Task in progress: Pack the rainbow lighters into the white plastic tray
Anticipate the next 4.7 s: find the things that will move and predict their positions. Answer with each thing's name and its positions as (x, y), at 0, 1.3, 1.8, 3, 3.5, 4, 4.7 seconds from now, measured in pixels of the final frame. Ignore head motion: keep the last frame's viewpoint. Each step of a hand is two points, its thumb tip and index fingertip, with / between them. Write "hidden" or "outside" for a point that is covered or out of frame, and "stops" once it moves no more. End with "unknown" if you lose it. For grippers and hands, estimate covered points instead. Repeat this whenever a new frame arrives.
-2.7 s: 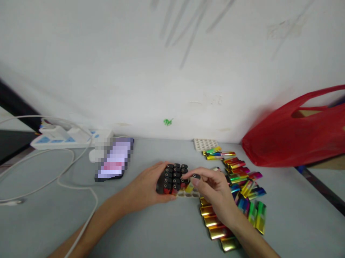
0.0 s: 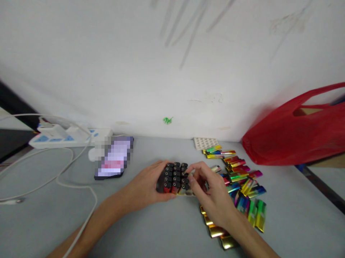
right hand: (190, 177)/(186, 175) (189, 180)/(184, 178) (189, 180)/(184, 178) (189, 180)/(183, 182) stops

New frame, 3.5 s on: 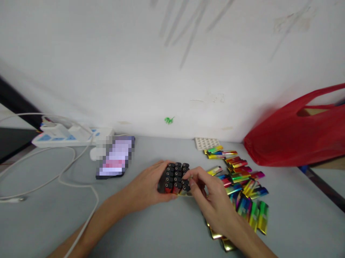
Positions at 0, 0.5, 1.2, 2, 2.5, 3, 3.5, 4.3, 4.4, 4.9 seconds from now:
right hand: (191, 182)/(184, 183) (191, 183)/(184, 184) (190, 183)/(184, 184) (191, 183)/(184, 183) (191, 184)/(183, 183) (191, 184)/(183, 183) (190, 184)/(183, 185) (188, 189)/(180, 186) (188, 188)/(181, 186) (183, 197)/(179, 184)

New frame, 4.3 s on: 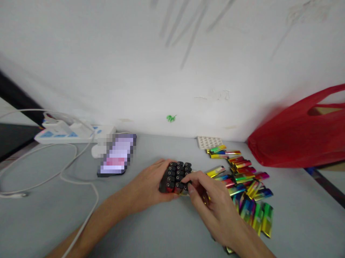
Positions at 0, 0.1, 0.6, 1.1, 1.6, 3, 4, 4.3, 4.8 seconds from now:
gold and silver rainbow lighter: (216, 171) (216, 171) (216, 171) (216, 171) (216, 171) (204, 169) (208, 172) (210, 173) (213, 172)
right hand: (190, 189)/(182, 186) (190, 188)/(182, 185) (185, 197)/(181, 183) (187, 194)/(186, 182) (186, 192)/(184, 179) (205, 172)/(200, 162) (202, 161)/(199, 169) (211, 157)/(214, 182) (211, 164)/(217, 181)

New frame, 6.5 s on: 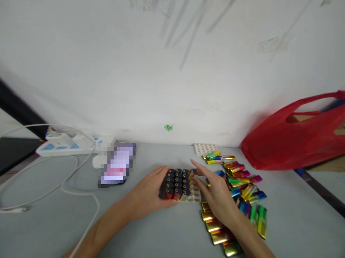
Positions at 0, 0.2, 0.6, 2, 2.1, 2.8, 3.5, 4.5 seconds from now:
gold and blue rainbow lighter: (217, 174) hidden hidden (219, 180) (218, 179) (210, 179) (210, 176) (210, 174)
right hand: (194, 178)/(188, 163) (201, 179)/(194, 161) (214, 172)/(207, 163) (213, 162)/(212, 175) unknown

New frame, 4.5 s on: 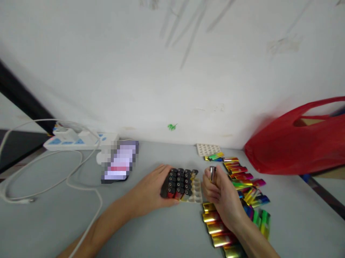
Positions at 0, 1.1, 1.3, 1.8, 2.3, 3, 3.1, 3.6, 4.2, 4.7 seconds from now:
white plastic tray with lighters: (183, 191) (183, 191) (183, 191) (183, 192) (183, 189) (180, 193) (179, 194) (177, 202) (181, 196) (181, 195)
gold and blue rainbow lighter: (213, 176) (194, 179) (192, 176) stops
pile of rainbow lighters: (239, 204) (239, 204) (239, 204) (239, 204) (236, 195) (233, 188) (234, 188) (236, 185) stops
left hand: (177, 203)/(180, 179) (177, 204)/(179, 181) (176, 203)/(179, 181) (177, 204)/(178, 180) (178, 202)/(178, 179) (172, 206)/(172, 187) (170, 207)/(170, 187) (167, 215)/(169, 192) (172, 212)/(172, 188) (172, 209)/(173, 187)
right hand: (211, 166)/(210, 182) (194, 183)/(192, 180) (196, 182)/(195, 171) (210, 246)/(205, 203) (214, 214)/(207, 188) (206, 211)/(199, 188) (206, 202)/(199, 184) (203, 183)/(197, 180) (200, 157)/(199, 158) unknown

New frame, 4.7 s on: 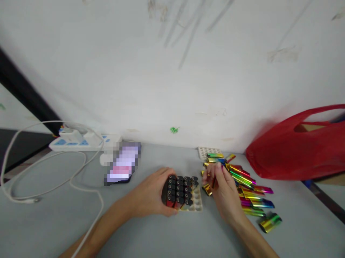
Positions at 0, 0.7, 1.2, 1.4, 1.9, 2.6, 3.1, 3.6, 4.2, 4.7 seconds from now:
magenta and gold rainbow lighter: (206, 169) (207, 177) (213, 180) (215, 178) (210, 176) (195, 184) (194, 187) stops

